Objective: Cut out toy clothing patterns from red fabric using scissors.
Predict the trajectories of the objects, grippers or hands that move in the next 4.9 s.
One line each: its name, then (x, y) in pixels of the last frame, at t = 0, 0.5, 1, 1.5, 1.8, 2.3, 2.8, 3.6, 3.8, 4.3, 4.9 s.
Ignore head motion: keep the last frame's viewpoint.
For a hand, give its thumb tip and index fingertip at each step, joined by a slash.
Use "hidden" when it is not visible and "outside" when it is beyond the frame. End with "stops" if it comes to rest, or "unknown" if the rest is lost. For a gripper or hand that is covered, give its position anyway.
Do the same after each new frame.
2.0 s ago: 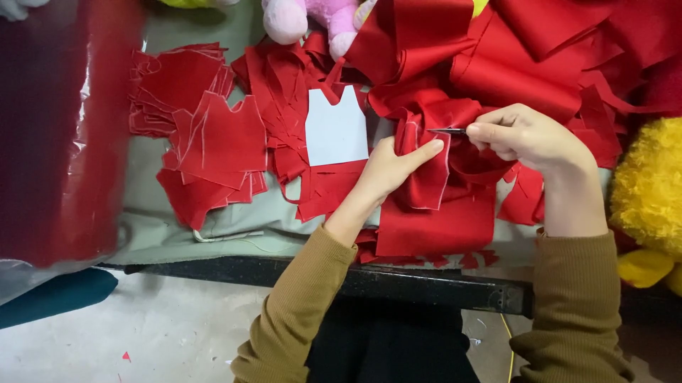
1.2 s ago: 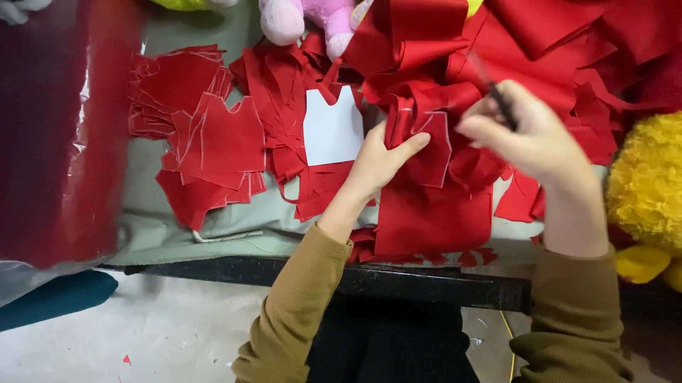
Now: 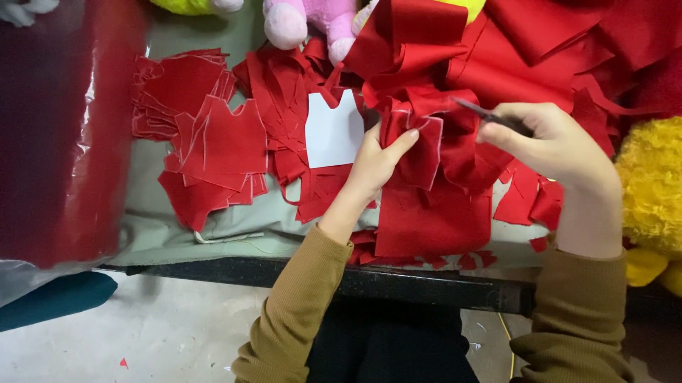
black thread snip scissors: (492, 117) (471, 125) (454, 124) (456, 128) (480, 116) (489, 98) (477, 120) (488, 135) (486, 138) (461, 138) (435, 134)
red fabric piece with chalk outline: (420, 152) (420, 160) (427, 162) (426, 163) (427, 156) (440, 160) (446, 168) (427, 171) stops
left hand: (415, 131)/(413, 128) (415, 123)/(410, 133) (431, 138)/(424, 127) (431, 139)/(425, 128) (411, 120)/(419, 113) (405, 125)/(421, 124) (419, 129)/(420, 122) (416, 145)/(409, 122) (424, 154)/(408, 114) (422, 154)/(407, 119) (424, 152)/(411, 122)
right hand: (483, 131)/(484, 146) (486, 129)/(476, 145) (467, 124)/(481, 153) (468, 126)/(483, 153) (492, 117)/(497, 150) (459, 130)/(487, 125) (468, 142)/(478, 143) (483, 148)/(500, 164) (480, 146)/(478, 159) (465, 140)/(483, 163) (445, 137)/(466, 140)

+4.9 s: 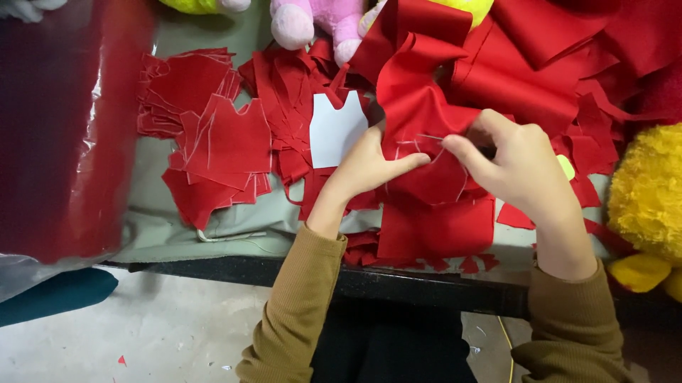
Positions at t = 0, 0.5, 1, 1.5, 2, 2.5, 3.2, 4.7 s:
black thread snip scissors: (440, 139) (446, 146) (448, 145) (450, 144) (462, 145) (441, 145) (441, 143) (435, 146)
right hand: (450, 142)/(471, 146) (457, 130)/(491, 169) (458, 131)/(486, 169) (463, 129)/(482, 169) (473, 127)/(492, 172) (452, 131)/(491, 165) (451, 128)/(489, 163) (451, 132)/(470, 170)

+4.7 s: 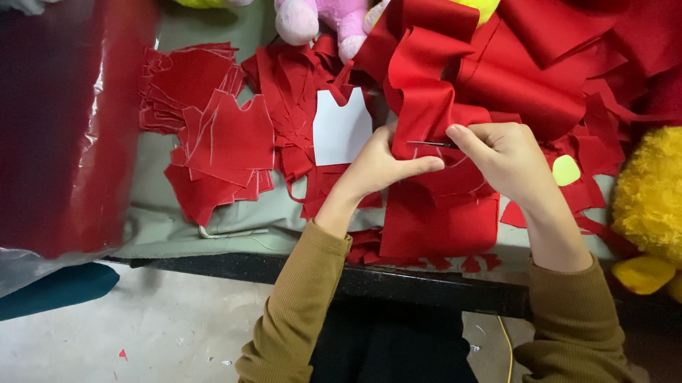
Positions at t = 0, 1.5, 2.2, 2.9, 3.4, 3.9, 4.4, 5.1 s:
black thread snip scissors: (441, 144) (428, 153) (524, 83) (530, 114) (522, 119) (542, 115) (545, 124) (525, 127)
red fabric piece with chalk outline: (442, 178) (440, 187) (427, 171) (453, 143) (434, 144) (444, 127) (446, 123) (428, 141)
left hand: (443, 165)/(434, 127) (458, 181)/(454, 130) (425, 155)/(425, 153) (431, 140)/(432, 112) (410, 122)/(415, 106) (422, 130)/(424, 106) (415, 131)/(419, 112) (413, 129)/(414, 98)
right hand: (458, 129)/(476, 168) (438, 135)/(457, 172) (532, 87)/(503, 103) (484, 142)/(516, 133) (471, 143)/(499, 136) (487, 135)/(513, 131) (484, 138)/(513, 141) (472, 148)/(500, 146)

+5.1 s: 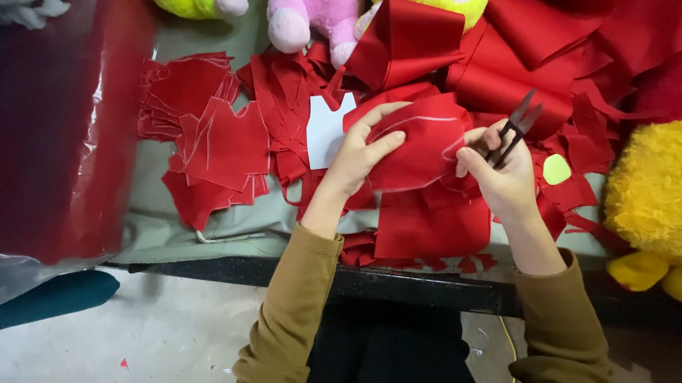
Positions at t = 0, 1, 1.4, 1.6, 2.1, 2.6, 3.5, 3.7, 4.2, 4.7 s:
black thread snip scissors: (514, 129) (546, 121) (540, 118) (536, 120) (472, 145) (442, 161) (440, 156) stops
red fabric piece with chalk outline: (420, 145) (436, 133) (432, 126) (432, 119) (381, 96) (402, 117) (396, 127) stops
left hand: (405, 133)/(405, 103) (412, 149)/(413, 119) (380, 115)/(386, 113) (394, 114)/(423, 117) (387, 121)/(389, 103) (409, 138)/(398, 113) (427, 146)/(414, 127) stops
right hand: (463, 150)/(491, 148) (486, 133)/(518, 138) (484, 138)/(512, 136) (481, 138)/(510, 138) (473, 146)/(454, 167) (450, 158)/(432, 175) (445, 160)/(428, 177) (446, 160)/(431, 177) (446, 161)/(434, 178) (445, 160)/(436, 181)

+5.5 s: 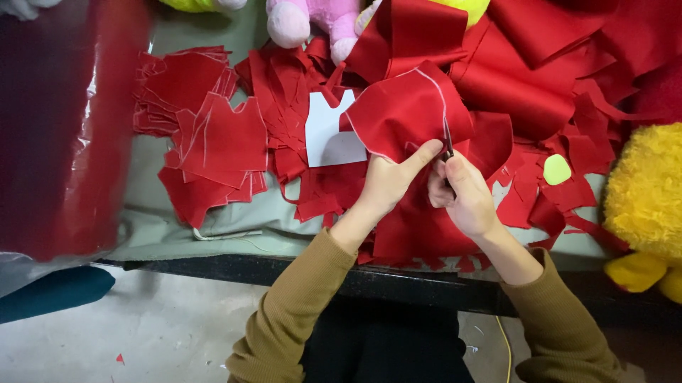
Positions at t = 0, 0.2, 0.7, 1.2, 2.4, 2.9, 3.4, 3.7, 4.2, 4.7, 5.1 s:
black thread snip scissors: (449, 149) (448, 148) (453, 145) (456, 145) (463, 141) (467, 139) (469, 139) (469, 139) (474, 138) (473, 139) (479, 140)
red fabric piece with chalk outline: (406, 113) (405, 112) (411, 114) (412, 115) (416, 123) (421, 126) (423, 131) (423, 136) (426, 138) (426, 139) (427, 129)
left hand: (432, 145)/(423, 125) (432, 146)/(425, 126) (437, 151)/(429, 134) (442, 152)/(431, 142) (448, 146)/(435, 162) (448, 141)/(435, 145) (447, 146)/(438, 152) (451, 157)/(442, 159) (455, 163)/(445, 154) (456, 168)/(448, 151) (457, 162)/(453, 167)
right hand: (451, 158)/(439, 177) (451, 158)/(441, 178) (456, 158)/(447, 177) (459, 158)/(450, 177) (467, 153)/(447, 168) (467, 152)/(453, 168) (468, 152)/(453, 171) (469, 154)/(455, 171) (477, 155)/(460, 172) (476, 158)/(460, 176) (480, 151)/(464, 170)

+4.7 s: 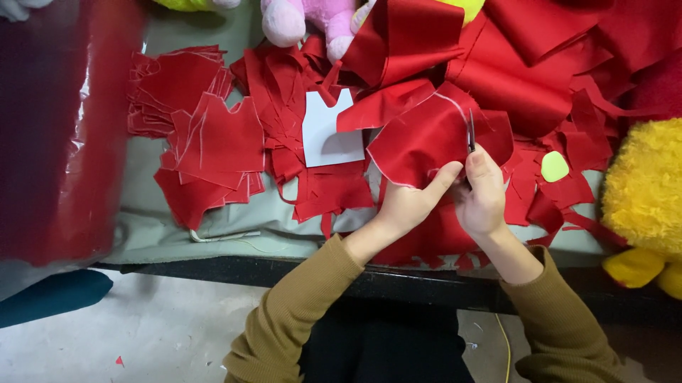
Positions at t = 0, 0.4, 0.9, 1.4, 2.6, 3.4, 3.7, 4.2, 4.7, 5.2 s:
black thread snip scissors: (471, 136) (477, 136) (475, 138) (475, 138) (483, 134) (448, 149) stops
red fabric piece with chalk outline: (423, 136) (425, 127) (420, 125) (419, 127) (432, 121) (424, 134) (424, 161) (427, 165) stops
left hand: (454, 165)/(445, 149) (454, 160)/(451, 164) (450, 166)/(447, 178) (451, 171)/(447, 183) (443, 166)/(439, 135) (425, 134)/(418, 122) (426, 134)/(422, 129) (436, 135)/(426, 141) stops
right hand: (473, 155)/(458, 173) (478, 148)/(462, 167) (480, 154)/(471, 175) (480, 153)/(472, 176) (488, 148)/(476, 172) (455, 159)/(448, 185) (451, 162)/(448, 182) (449, 157)/(449, 178) (449, 158)/(449, 179) (448, 156)/(446, 183)

